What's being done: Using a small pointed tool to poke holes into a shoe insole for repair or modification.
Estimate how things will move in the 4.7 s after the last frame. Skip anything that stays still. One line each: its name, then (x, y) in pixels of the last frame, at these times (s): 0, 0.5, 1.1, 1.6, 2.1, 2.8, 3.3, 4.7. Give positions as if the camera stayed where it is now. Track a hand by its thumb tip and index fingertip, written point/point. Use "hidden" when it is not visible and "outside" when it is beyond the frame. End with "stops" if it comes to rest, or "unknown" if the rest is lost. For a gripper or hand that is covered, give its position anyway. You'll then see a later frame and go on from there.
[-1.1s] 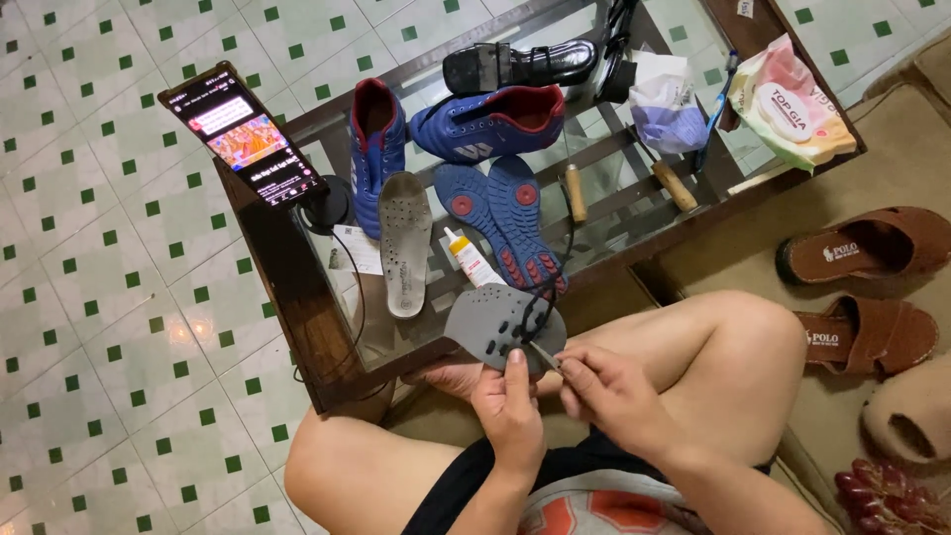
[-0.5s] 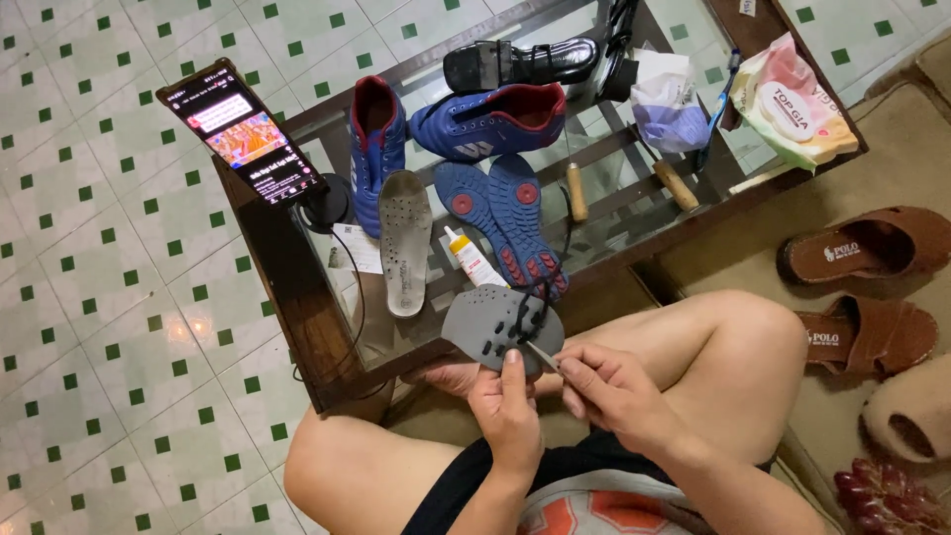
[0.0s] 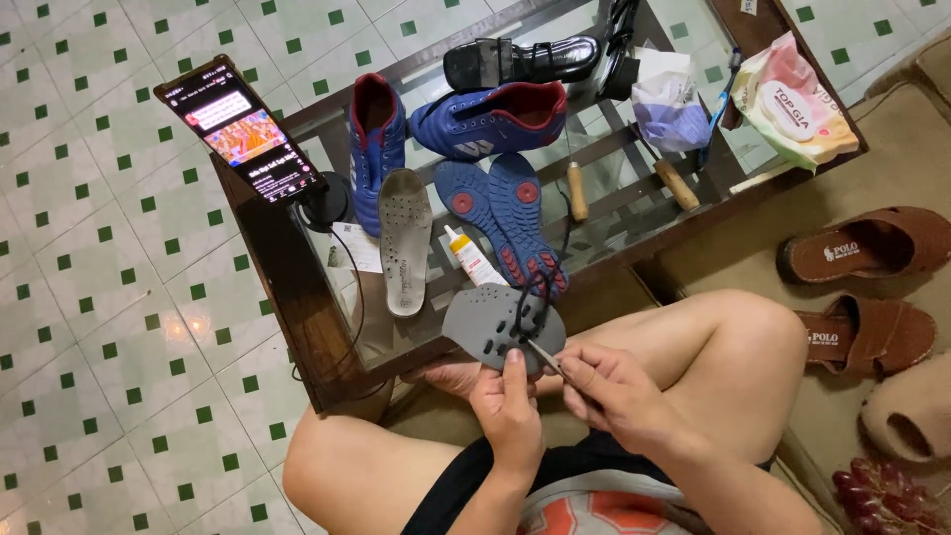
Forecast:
right hand: (569, 368)/(547, 366) (571, 368)/(549, 368) (573, 371)/(553, 367) (572, 371)/(553, 361) (576, 380)/(561, 364) (584, 383)/(580, 366) (584, 382)/(565, 376) (576, 382)/(573, 361)

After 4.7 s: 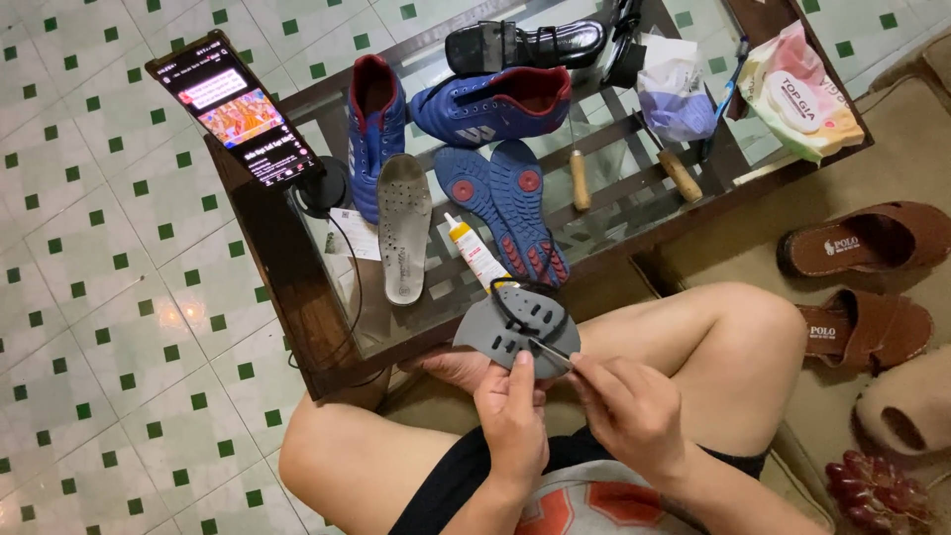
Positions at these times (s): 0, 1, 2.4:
left hand: (524, 361)/(538, 356) (526, 363)/(541, 360) (510, 352)/(521, 332)

